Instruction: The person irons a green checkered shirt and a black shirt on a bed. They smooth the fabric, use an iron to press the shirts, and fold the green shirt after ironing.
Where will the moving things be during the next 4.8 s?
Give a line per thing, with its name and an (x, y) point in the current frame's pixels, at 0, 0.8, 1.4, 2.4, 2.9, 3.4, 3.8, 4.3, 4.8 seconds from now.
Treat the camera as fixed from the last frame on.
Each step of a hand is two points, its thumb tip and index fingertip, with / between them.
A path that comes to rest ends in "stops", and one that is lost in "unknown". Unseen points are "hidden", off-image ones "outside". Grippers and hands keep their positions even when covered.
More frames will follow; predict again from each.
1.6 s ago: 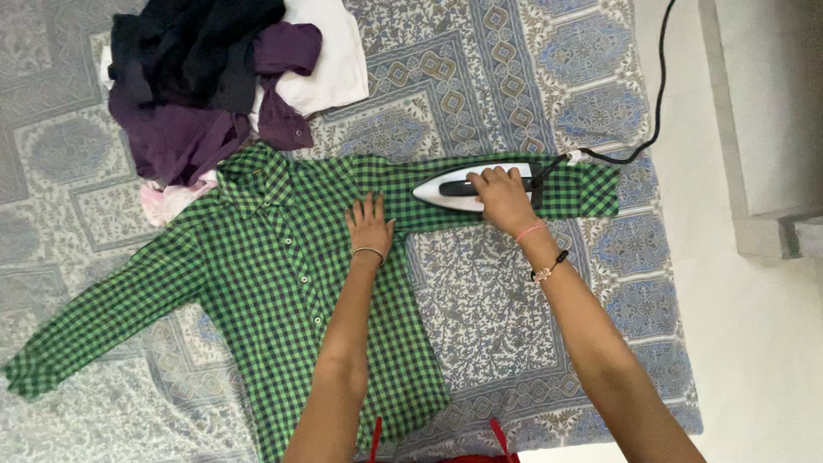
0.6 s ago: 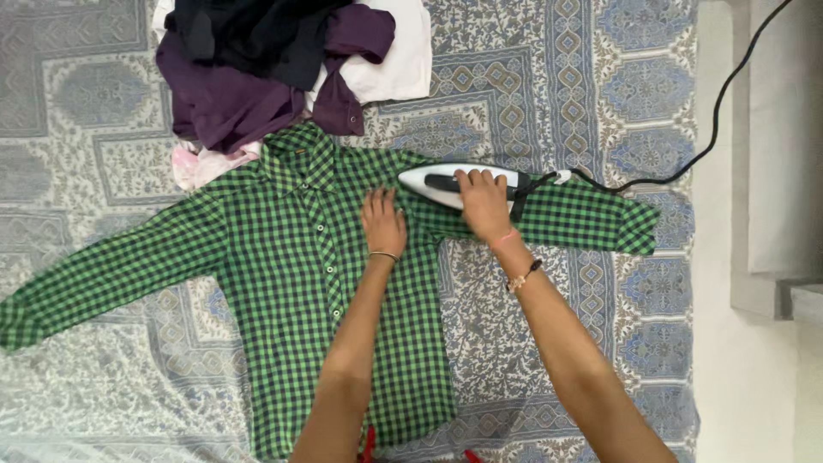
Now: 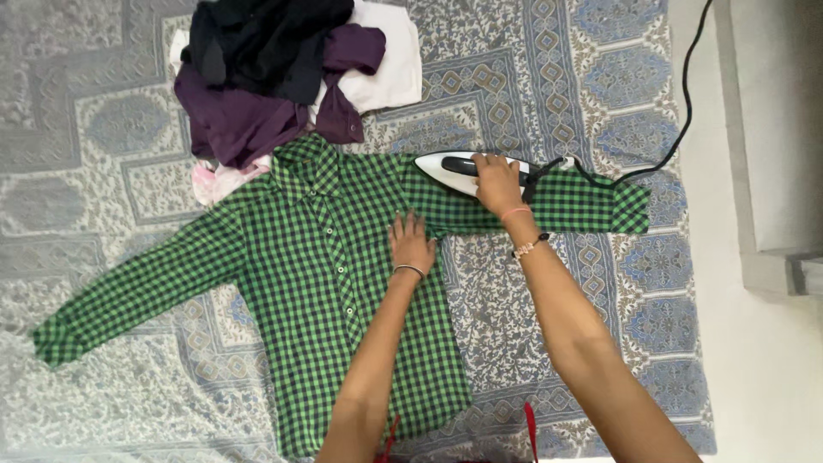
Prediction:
white and black electric iron: (473, 176) (586, 293) (577, 291) (588, 274) stops
green checkered shirt: (347, 283) (347, 283) (347, 283) (345, 247) (346, 281) (350, 288) (351, 292) (351, 291) (365, 253)
left hand: (432, 242)/(419, 220) (587, 335)/(575, 311) (546, 321)/(552, 292) (564, 224)/(558, 211) (559, 216)/(541, 190) (420, 258)/(412, 228) (322, 296)/(326, 267) (298, 315)/(307, 301) (282, 314)/(301, 313)
right hand: (475, 183)/(472, 160) (572, 309)/(570, 303) (614, 335)/(620, 317) (630, 209)/(629, 197) (590, 209)/(598, 177) (431, 256)/(424, 232) (318, 312)/(303, 289) (282, 341)/(266, 322) (289, 348)/(279, 325)

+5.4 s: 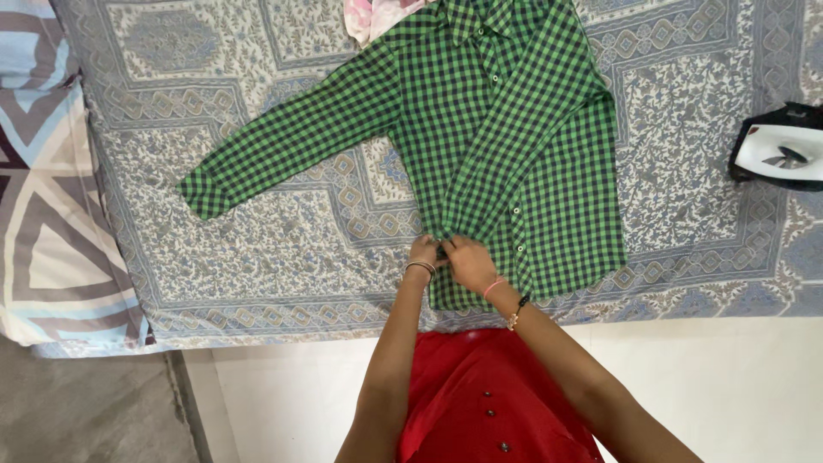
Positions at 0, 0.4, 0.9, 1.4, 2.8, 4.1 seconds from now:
green checkered shirt: (504, 154) (508, 156) (501, 179) (501, 179) (499, 135) (498, 168)
left hand: (438, 237)/(439, 232) (448, 232)/(430, 209) (558, 115)/(565, 81) (567, 80)/(569, 44) (232, 215)/(236, 223) (500, 214)/(489, 200)
right hand: (454, 262)/(446, 244) (473, 240)/(470, 219) (576, 132)/(591, 104) (580, 120)/(594, 93) (345, 193)/(327, 172) (578, 188)/(582, 170)

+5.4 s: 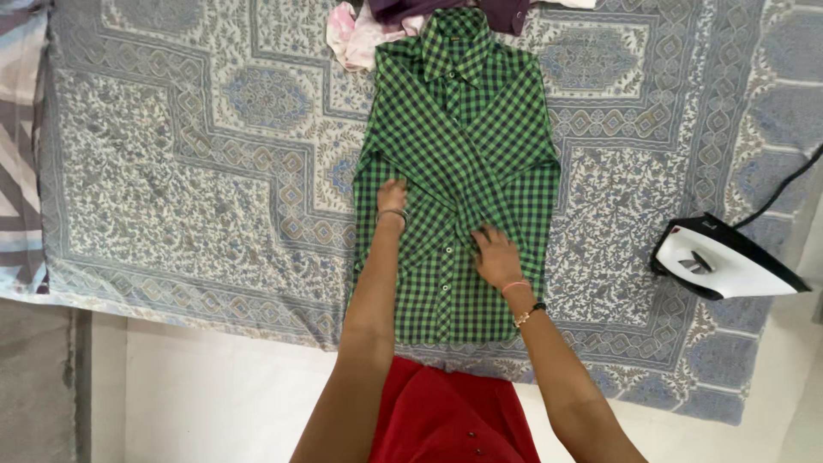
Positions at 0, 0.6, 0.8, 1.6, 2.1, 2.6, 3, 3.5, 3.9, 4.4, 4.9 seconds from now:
white and black electric iron: (716, 260) (716, 260) (716, 260) (716, 260) (716, 260) (716, 260) (708, 265) (700, 268) (727, 318) (540, 300) (498, 305)
left hand: (400, 178)/(397, 175) (382, 140)/(372, 123) (394, 109)/(386, 78) (429, 198)/(431, 167) (415, 261)/(411, 230) (584, 318)/(593, 286) (689, 300)/(675, 258) (693, 279)/(672, 255) (703, 319)/(678, 318) (504, 275)/(509, 288) (409, 303)/(405, 281)
right hand: (480, 253)/(478, 228) (425, 165)/(424, 141) (409, 158)/(410, 132) (440, 226)/(445, 199) (484, 265)/(484, 237) (588, 324)/(604, 297) (681, 323)/(713, 306) (685, 330)/(717, 311) (694, 358)/(723, 345) (564, 333)/(557, 316) (514, 309)/(500, 293)

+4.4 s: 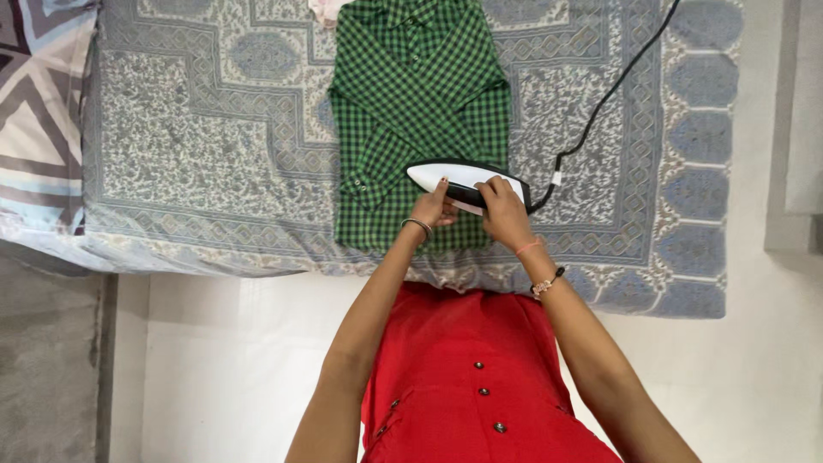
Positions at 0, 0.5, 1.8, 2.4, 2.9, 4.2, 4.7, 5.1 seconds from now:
white and black electric iron: (468, 185) (442, 213) (407, 181) (382, 145) (358, 124) (402, 186) (463, 196) (479, 207)
left hand: (443, 181)/(454, 204) (374, 241)/(371, 224) (359, 205)/(363, 181) (355, 204)/(361, 178) (361, 200)/(363, 175) (350, 238)/(362, 218) (396, 231)/(410, 212) (408, 200)/(414, 182)
right hand: (488, 207)/(477, 187) (460, 222)/(446, 209) (422, 200)/(417, 182) (394, 167)/(399, 147) (367, 140)/(372, 117) (419, 198)/(408, 186) (476, 210)/(467, 192) (497, 218)/(494, 198)

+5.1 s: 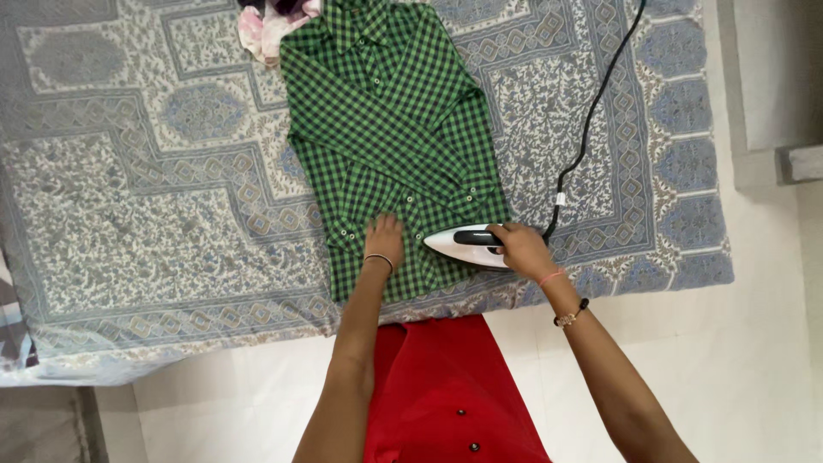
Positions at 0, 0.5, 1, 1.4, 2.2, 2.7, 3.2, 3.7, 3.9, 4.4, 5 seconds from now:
white and black electric iron: (480, 246) (460, 174) (471, 158) (425, 97) (403, 56) (320, 47) (320, 59) (312, 92) (340, 104) (341, 56) (368, 16)
left hand: (395, 241)/(397, 220) (404, 198)/(418, 172) (409, 172)/(406, 154) (384, 135)/(383, 111) (331, 109)/(320, 82) (296, 115)/(282, 93) (291, 124)/(293, 118) (287, 133)/(288, 120) (289, 134)/(289, 120) (333, 111)/(323, 86) (328, 42)/(330, 12)
right hand: (499, 249)/(490, 228) (459, 181)/(475, 174) (472, 165)/(485, 156) (428, 104)/(440, 93) (406, 60)/(419, 45) (333, 55)/(333, 30) (327, 65)/(329, 40) (326, 106)/(320, 80) (351, 111)/(350, 88) (351, 63)/(356, 40) (374, 25)/(389, 7)

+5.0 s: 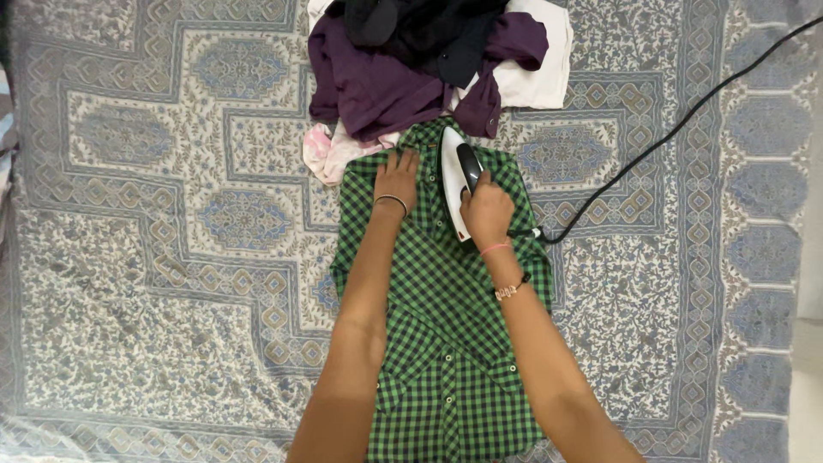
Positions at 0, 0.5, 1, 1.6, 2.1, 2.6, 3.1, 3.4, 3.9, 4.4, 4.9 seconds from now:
white and black electric iron: (462, 184) (460, 196) (441, 205) (443, 216) (506, 237) (531, 291) (544, 348) (564, 400) (539, 447) outside outside
left hand: (407, 185)/(415, 155) (408, 165)/(414, 147) (387, 169)/(392, 155) (417, 224)/(413, 195) (479, 306)/(470, 269) (478, 370)/(474, 332) (462, 419)/(475, 384) (463, 441)/(470, 403) outside/(419, 444) outside/(364, 455) (358, 453)/(349, 449)
right hand: (466, 194)/(486, 179) (469, 204)/(485, 182) (447, 213)/(464, 193) (453, 224)/(467, 200) (511, 246)/(532, 232) (535, 299)/(557, 278) (557, 363)/(569, 347) (581, 420)/(588, 400) (555, 462)/(540, 443) outside outside

